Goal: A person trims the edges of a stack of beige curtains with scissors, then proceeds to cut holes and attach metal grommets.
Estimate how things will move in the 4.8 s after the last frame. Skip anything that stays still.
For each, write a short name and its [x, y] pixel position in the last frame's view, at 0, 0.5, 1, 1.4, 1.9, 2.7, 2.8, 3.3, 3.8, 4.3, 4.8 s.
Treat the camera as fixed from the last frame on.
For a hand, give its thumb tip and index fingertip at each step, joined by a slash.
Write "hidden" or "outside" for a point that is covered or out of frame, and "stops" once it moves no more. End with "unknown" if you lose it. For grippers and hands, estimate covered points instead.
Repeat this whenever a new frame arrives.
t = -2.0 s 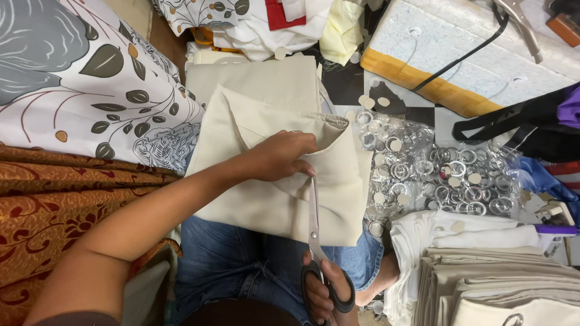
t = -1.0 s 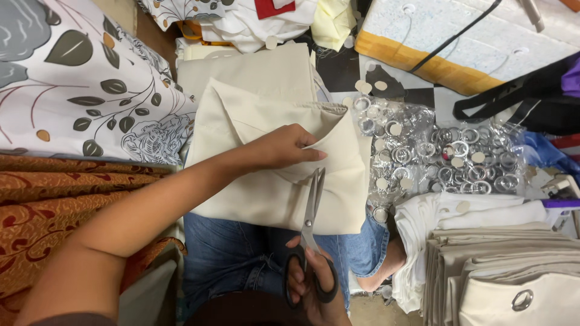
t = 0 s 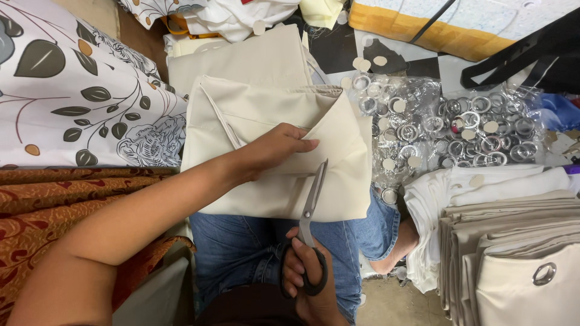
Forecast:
black-handled scissors: [305, 225] [304, 224] [307, 225] [315, 228] [331, 219] [362, 207] [364, 205] [380, 199] [404, 191] [419, 189] [434, 182]
folded beige curtain: [279, 152] [277, 150] [271, 152] [264, 152] [258, 151] [264, 151] [264, 151] [263, 151] [266, 152] [269, 153] [271, 153]
left hand: [319, 142]/[326, 152] [319, 142]/[326, 153] [315, 140]/[296, 150] [314, 140]/[286, 141] [315, 136]/[304, 148] [334, 128]/[314, 117] [334, 129]/[316, 122] [329, 134]/[320, 135] [340, 133]/[333, 136] [354, 134]/[325, 126] [349, 141]/[338, 143]
right hand: [296, 240]/[288, 236] [295, 239]/[289, 235] [300, 239]/[292, 239] [306, 245]/[299, 242] [322, 240]/[319, 233] [353, 229]/[353, 222] [358, 231]/[355, 220] [371, 225]/[374, 219] [397, 219]/[402, 214] [410, 218]/[414, 209] [433, 214]/[433, 198]

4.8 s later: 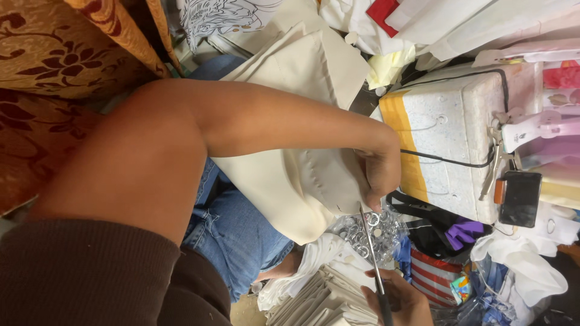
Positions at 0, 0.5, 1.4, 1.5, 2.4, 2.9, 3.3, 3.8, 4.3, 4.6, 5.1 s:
black-handled scissors: [377, 271] [388, 274] [393, 268] [392, 270] [373, 251] [351, 242] [336, 239] [331, 240] stops
folded beige curtain: [297, 154] [300, 159] [286, 148] [286, 147] [301, 153] [298, 152] [302, 156] [303, 157] [309, 162] stops
left hand: [375, 213]/[355, 200] [369, 214]/[354, 195] [365, 223]/[350, 202] [361, 224]/[347, 203] [386, 188]/[373, 163] [382, 177]/[361, 172] [373, 175]/[348, 174] [367, 174]/[349, 174] [371, 174]/[349, 178] [374, 176]/[353, 179] [382, 179]/[366, 184]
right hand: [361, 290]/[366, 279] [376, 294]/[377, 277] [390, 294]/[394, 275] [390, 297]/[392, 276] [369, 268]/[380, 262] [347, 256]/[358, 248] [332, 257]/[343, 247] [323, 254]/[338, 244] [316, 252]/[334, 242] stops

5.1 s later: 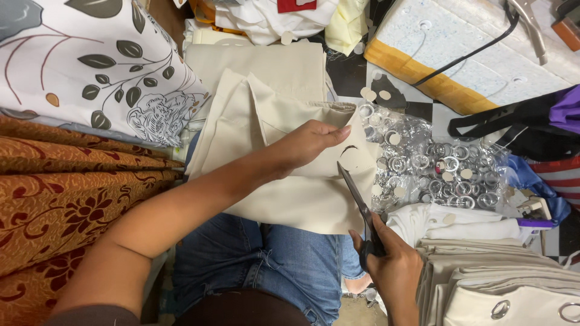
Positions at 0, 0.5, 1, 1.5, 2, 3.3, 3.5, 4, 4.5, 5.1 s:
black-handled scissors: [365, 214] [360, 213] [349, 216] [372, 232] [321, 233] [267, 229] [266, 228] [262, 230] [251, 232] [231, 222]
folded beige curtain: [283, 158] [286, 155] [292, 153] [287, 162] [283, 165] stops
left hand: [349, 129]/[355, 142] [350, 129]/[359, 147] [347, 131]/[362, 144] [284, 180]/[312, 139] [271, 135]/[261, 123] [255, 156]/[258, 139] [254, 157]/[260, 140] [271, 155]/[268, 142] [280, 148]/[263, 135] [291, 142]/[276, 139]
right hand: [355, 234]/[372, 214] [346, 233]/[367, 214] [334, 232]/[356, 221] [353, 235]/[356, 224] [338, 259]/[302, 243] [283, 245]/[256, 246] [280, 243]/[257, 244] [268, 246]/[253, 247] [257, 247]/[232, 245] [230, 229]/[213, 226]

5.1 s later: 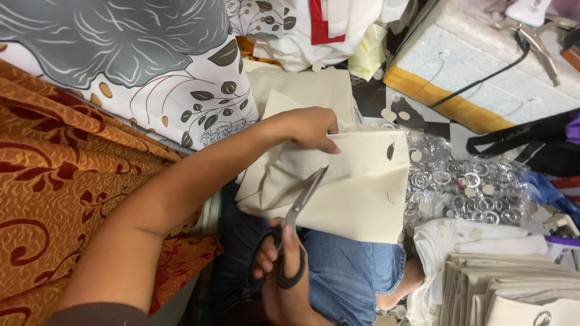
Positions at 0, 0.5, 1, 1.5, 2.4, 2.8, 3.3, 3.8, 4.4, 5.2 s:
black-handled scissors: [289, 220] [286, 215] [293, 220] [311, 220] [353, 210] [368, 208] [390, 203] [394, 210] [393, 212] [411, 207]
folded beige curtain: [324, 175] [324, 176] [324, 179] [314, 177] [302, 173] [303, 178] [307, 178] [308, 179] [304, 179] [308, 182]
left hand: [336, 151]/[321, 149] [337, 143]/[315, 125] [338, 144]/[313, 127] [338, 143]/[309, 126] [352, 137]/[323, 124] [350, 144]/[325, 120] [354, 144]/[328, 127] [355, 145]/[330, 128] [348, 158]/[318, 133] [344, 168]/[320, 147]
right hand: [290, 226]/[272, 224] [282, 220]/[265, 215] [278, 228]/[275, 230] [298, 234]/[295, 232] [344, 233]/[341, 223] [360, 233]/[358, 229] [387, 231]/[385, 222] [390, 237]/[388, 227] [389, 233]/[387, 228] [408, 230]/[403, 218]

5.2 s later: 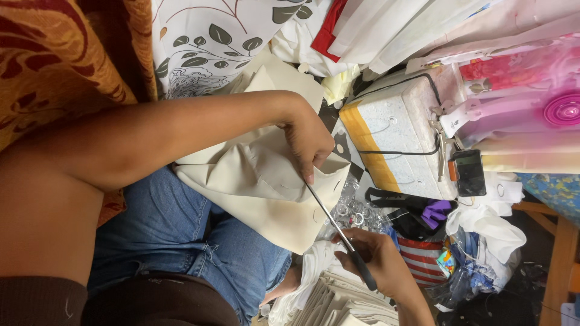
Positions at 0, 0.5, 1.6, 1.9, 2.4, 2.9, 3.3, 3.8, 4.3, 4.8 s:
black-handled scissors: [343, 238] [350, 234] [338, 219] [316, 212] [303, 210] [300, 210] [297, 208] [295, 211] [293, 207] [291, 207]
folded beige curtain: [269, 181] [268, 181] [266, 178] [267, 177] [268, 173] stops
left hand: [308, 183]/[298, 154] [308, 186]/[298, 159] [303, 166]/[302, 145] [302, 156]/[295, 141] [296, 146]/[286, 144] [294, 145]/[284, 131] [294, 144]/[285, 131] [293, 144]/[288, 150] [293, 142]/[288, 148] [293, 142]/[286, 143]
right hand: [334, 257]/[332, 245] [342, 253]/[338, 237] [336, 243]/[345, 221] [313, 232]/[324, 218] [295, 229]/[309, 213] [293, 226]/[304, 214] [290, 224]/[302, 212] [279, 228]/[295, 217] [279, 226]/[295, 203] [276, 226]/[292, 215]

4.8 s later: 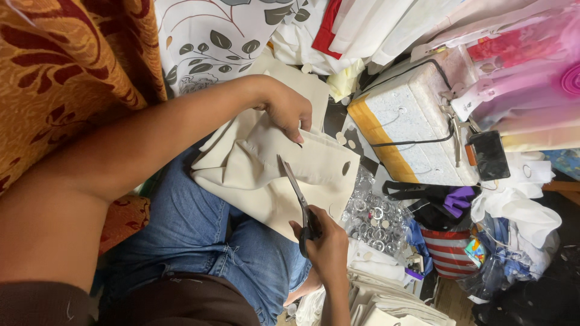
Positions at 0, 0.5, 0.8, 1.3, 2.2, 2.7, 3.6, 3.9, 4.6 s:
black-handled scissors: [304, 206] [303, 204] [306, 205] [306, 207] [301, 207] [297, 210] [292, 221] [290, 224] [284, 227]
folded beige curtain: [278, 169] [278, 169] [278, 169] [279, 171] [279, 170] [281, 172] [285, 178] stops
left hand: [299, 142]/[293, 144] [299, 143]/[294, 142] [300, 142]/[300, 138] [300, 143]/[299, 140] [299, 144]/[292, 147] [302, 144]/[293, 146] [305, 152]/[300, 155] [305, 154]/[301, 155] [304, 159]/[300, 166]
right hand: [291, 224]/[305, 213] [291, 225]/[304, 215] [294, 225]/[308, 213] [293, 227]/[308, 214] [297, 227]/[308, 212] [288, 231]/[298, 219] [280, 239]/[289, 225] [276, 242]/[286, 230] [270, 244]/[282, 233]

